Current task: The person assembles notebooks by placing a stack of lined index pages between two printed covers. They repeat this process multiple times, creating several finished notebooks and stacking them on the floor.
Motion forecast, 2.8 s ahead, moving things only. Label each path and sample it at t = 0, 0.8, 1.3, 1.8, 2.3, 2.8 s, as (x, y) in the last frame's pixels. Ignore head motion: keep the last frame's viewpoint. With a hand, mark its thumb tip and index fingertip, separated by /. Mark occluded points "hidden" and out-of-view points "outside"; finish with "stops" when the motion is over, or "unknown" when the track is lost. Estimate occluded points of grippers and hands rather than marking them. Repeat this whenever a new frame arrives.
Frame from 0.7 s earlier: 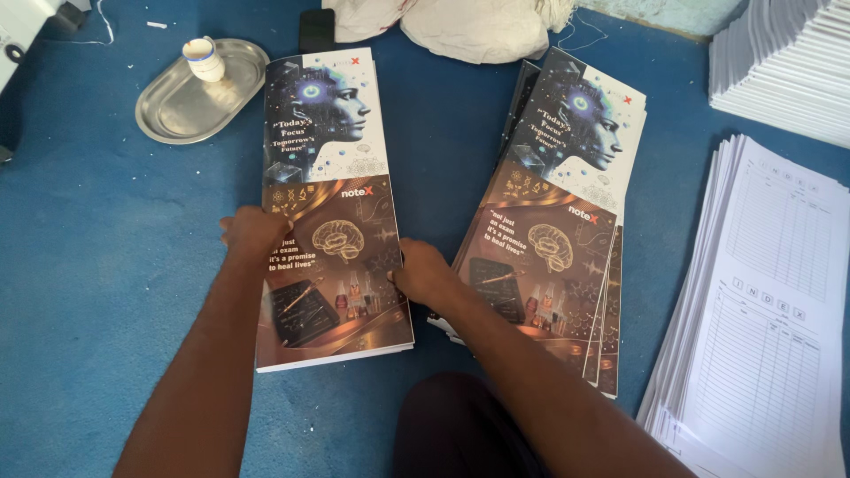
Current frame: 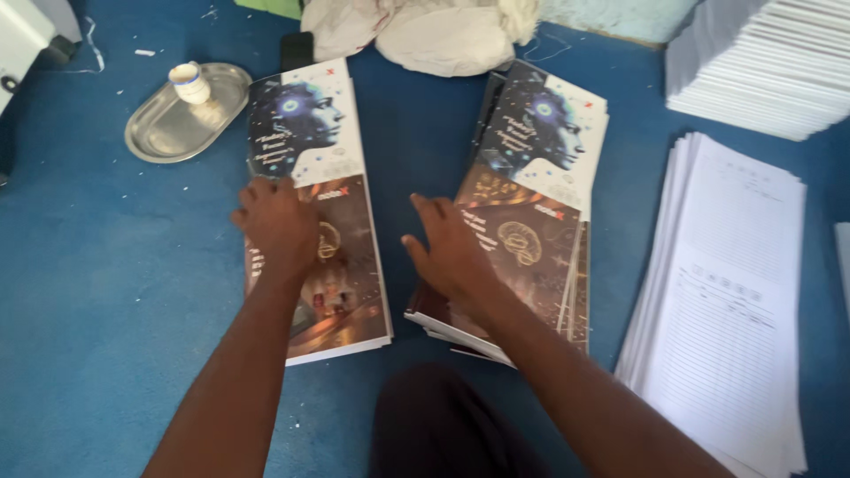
left hand: (299, 202)/(292, 189) (591, 272)/(593, 252) (678, 382)/(685, 345) (665, 406)/(668, 380) (679, 379)/(676, 382) (672, 386)/(672, 389)
right hand: (407, 241)/(417, 197) (604, 285)/(624, 250) (689, 358)/(699, 326) (748, 397)/(769, 377) (776, 393)/(785, 410) (804, 394)/(776, 406)

